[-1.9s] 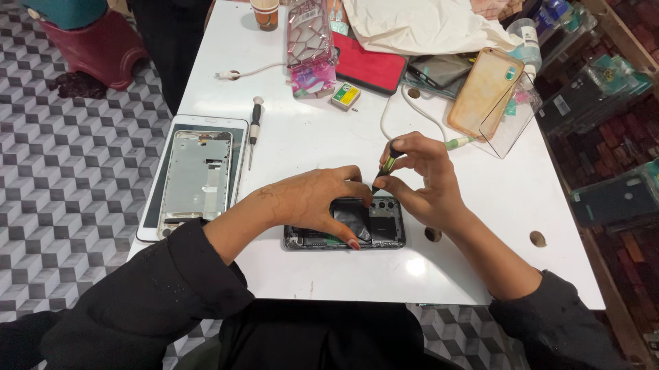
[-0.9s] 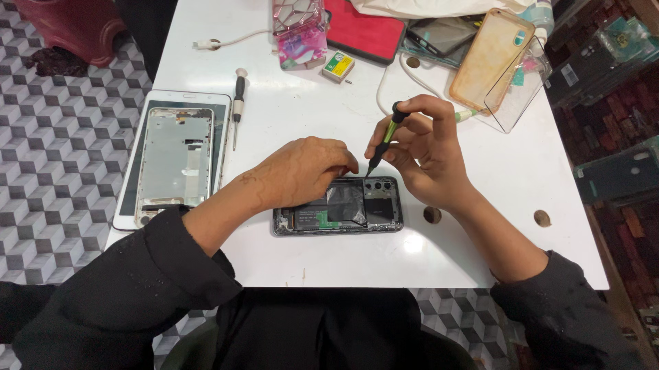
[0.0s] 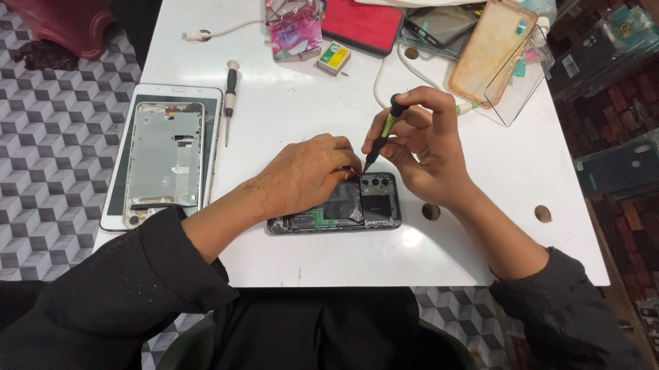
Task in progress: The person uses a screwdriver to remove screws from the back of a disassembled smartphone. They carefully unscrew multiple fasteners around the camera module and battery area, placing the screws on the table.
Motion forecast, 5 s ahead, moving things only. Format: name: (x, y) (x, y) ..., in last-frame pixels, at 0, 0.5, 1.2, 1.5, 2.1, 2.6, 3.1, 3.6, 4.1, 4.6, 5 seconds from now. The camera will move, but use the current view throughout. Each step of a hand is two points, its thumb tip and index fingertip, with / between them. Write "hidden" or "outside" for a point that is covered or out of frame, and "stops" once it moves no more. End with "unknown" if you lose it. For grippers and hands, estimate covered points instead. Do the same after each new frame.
black and green screwdriver: (382, 136) (384, 134) (395, 123) (413, 110) (408, 108) (396, 112) (395, 110) (407, 99) (407, 100) (406, 107) (407, 124)
black smartphone with back removed: (334, 203) (333, 204) (332, 202) (333, 203) (332, 201) (332, 201) (332, 201) (334, 203) (329, 191) stops
left hand: (347, 175)/(355, 173) (348, 176)/(357, 171) (347, 164)/(347, 164) (367, 180)/(355, 176) (335, 135)/(330, 140) (278, 115)/(280, 120) (340, 137)/(328, 125) (354, 239)/(372, 186) (347, 225)/(365, 174) (347, 231)/(358, 165) (346, 232)/(358, 166)
right hand: (381, 146)/(400, 104) (382, 144)/(405, 101) (393, 133)/(428, 94) (407, 119)/(450, 85) (406, 117)/(443, 79) (398, 120)/(417, 78) (393, 118)/(416, 78) (401, 109)/(435, 60) (399, 108)/(432, 64) (392, 125)/(432, 65) (392, 148)/(427, 85)

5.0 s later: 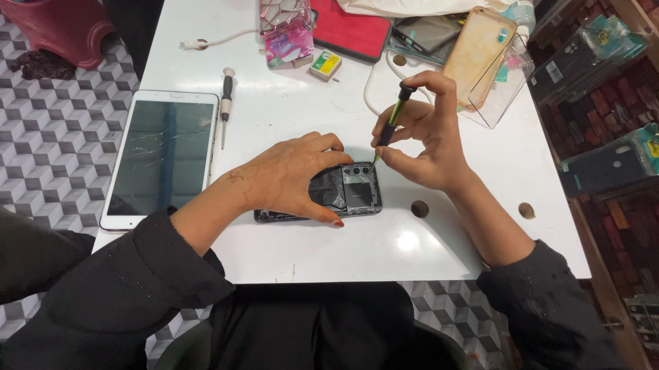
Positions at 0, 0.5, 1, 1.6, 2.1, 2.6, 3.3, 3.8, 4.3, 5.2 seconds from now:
black and green screwdriver: (391, 123) (381, 125) (404, 130) (406, 137) (398, 143) (394, 145) (388, 146) (393, 152) (396, 150) (395, 142)
left hand: (335, 228)/(347, 166) (336, 229)/(348, 163) (336, 232)/(354, 154) (336, 234)/(355, 156) (335, 234)/(354, 158) (335, 234)/(352, 158) (336, 232)/(350, 158) (337, 231)/(358, 170) (342, 232)/(359, 190) (342, 229)/(357, 189)
right hand: (378, 147)/(409, 86) (368, 154)/(400, 92) (396, 149)/(431, 97) (394, 148)/(433, 110) (390, 161)/(420, 112) (386, 163)/(413, 118) (384, 156)/(398, 120) (397, 155)/(408, 130) (409, 141)/(421, 123) (399, 137)/(417, 110)

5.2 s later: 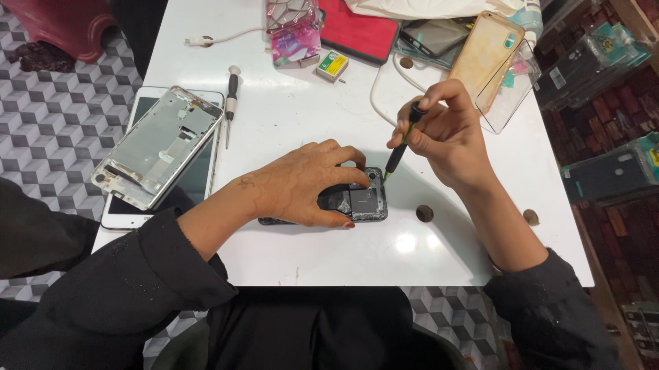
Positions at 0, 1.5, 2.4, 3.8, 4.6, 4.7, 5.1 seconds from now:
black and green screwdriver: (403, 143) (396, 144) (426, 160) (406, 162) stops
right hand: (407, 138)/(425, 110) (405, 142)/(412, 110) (431, 168)/(463, 135) (395, 185)/(424, 144) (395, 184)/(424, 146) (405, 176)/(430, 142) (394, 189)/(423, 148)

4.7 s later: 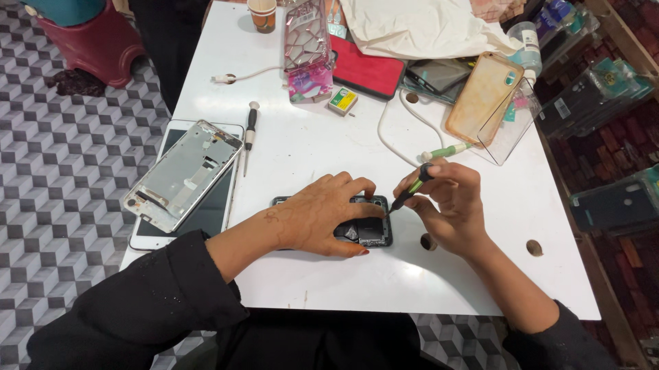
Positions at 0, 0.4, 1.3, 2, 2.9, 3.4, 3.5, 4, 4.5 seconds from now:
left hand: (362, 255)/(378, 219) (362, 256)/(379, 217) (362, 256)/(377, 219) (362, 257)/(380, 220) (363, 257)/(379, 220) (364, 259)/(380, 222) (363, 259)/(381, 223) (366, 260)/(381, 221) (364, 216)/(366, 183)
right hand: (408, 202)/(431, 172) (397, 214)/(424, 178) (407, 203)/(422, 157) (399, 209)/(425, 171) (406, 203)/(427, 160) (403, 201)/(430, 162) (403, 202)/(429, 162) (402, 203)/(428, 163) (412, 199)/(434, 162)

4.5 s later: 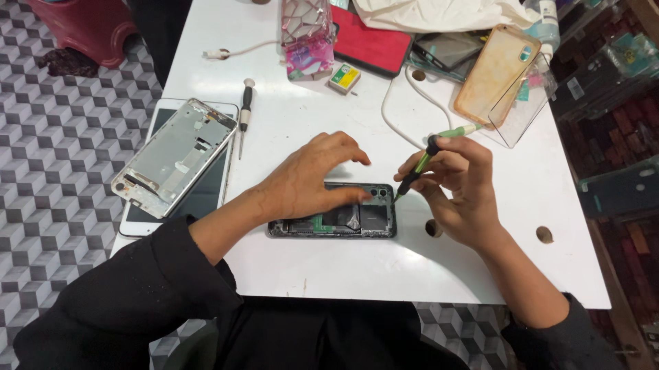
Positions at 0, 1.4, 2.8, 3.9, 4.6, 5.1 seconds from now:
black and green screwdriver: (415, 172) (424, 171) (398, 192) (399, 195) stops
left hand: (364, 201)/(367, 167) (378, 214)/(377, 212) (262, 130)/(278, 128) (259, 127)/(273, 124) (258, 128)/(273, 121) (247, 104)/(257, 105)
right hand: (416, 183)/(440, 143) (406, 187)/(457, 144) (387, 214)/(421, 167) (385, 215)/(423, 167) (385, 219)/(421, 178) (386, 219)/(420, 175)

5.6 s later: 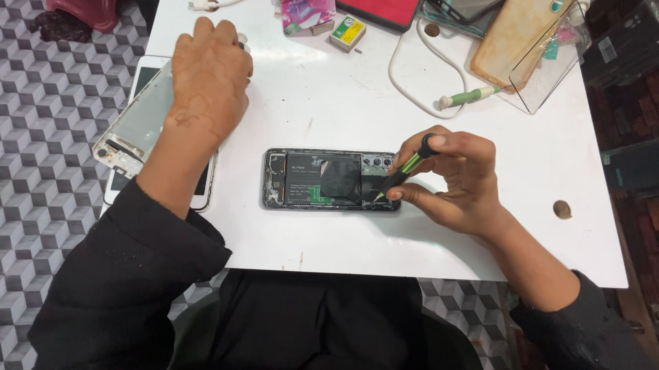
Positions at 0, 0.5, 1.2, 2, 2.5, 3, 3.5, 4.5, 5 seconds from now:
black and green screwdriver: (405, 170) (405, 171) (407, 169) (407, 170) (407, 169) (402, 176) (411, 167) (429, 149) (445, 141)
left hand: (236, 81)/(241, 76) (239, 87)/(239, 74) (239, 95)/(232, 74) (279, 102)/(276, 97) (279, 94)/(282, 97) (315, 91)/(310, 90) (365, 207)/(377, 196) (370, 198)/(370, 194) (373, 199)/(369, 196)
right hand: (393, 195)/(431, 146) (392, 196)/(431, 145) (393, 196)/(431, 143) (393, 197)/(433, 142) (396, 192)/(433, 141) (391, 204)/(428, 154) (411, 174)/(443, 134) (417, 167)/(474, 118) (430, 153)/(500, 109)

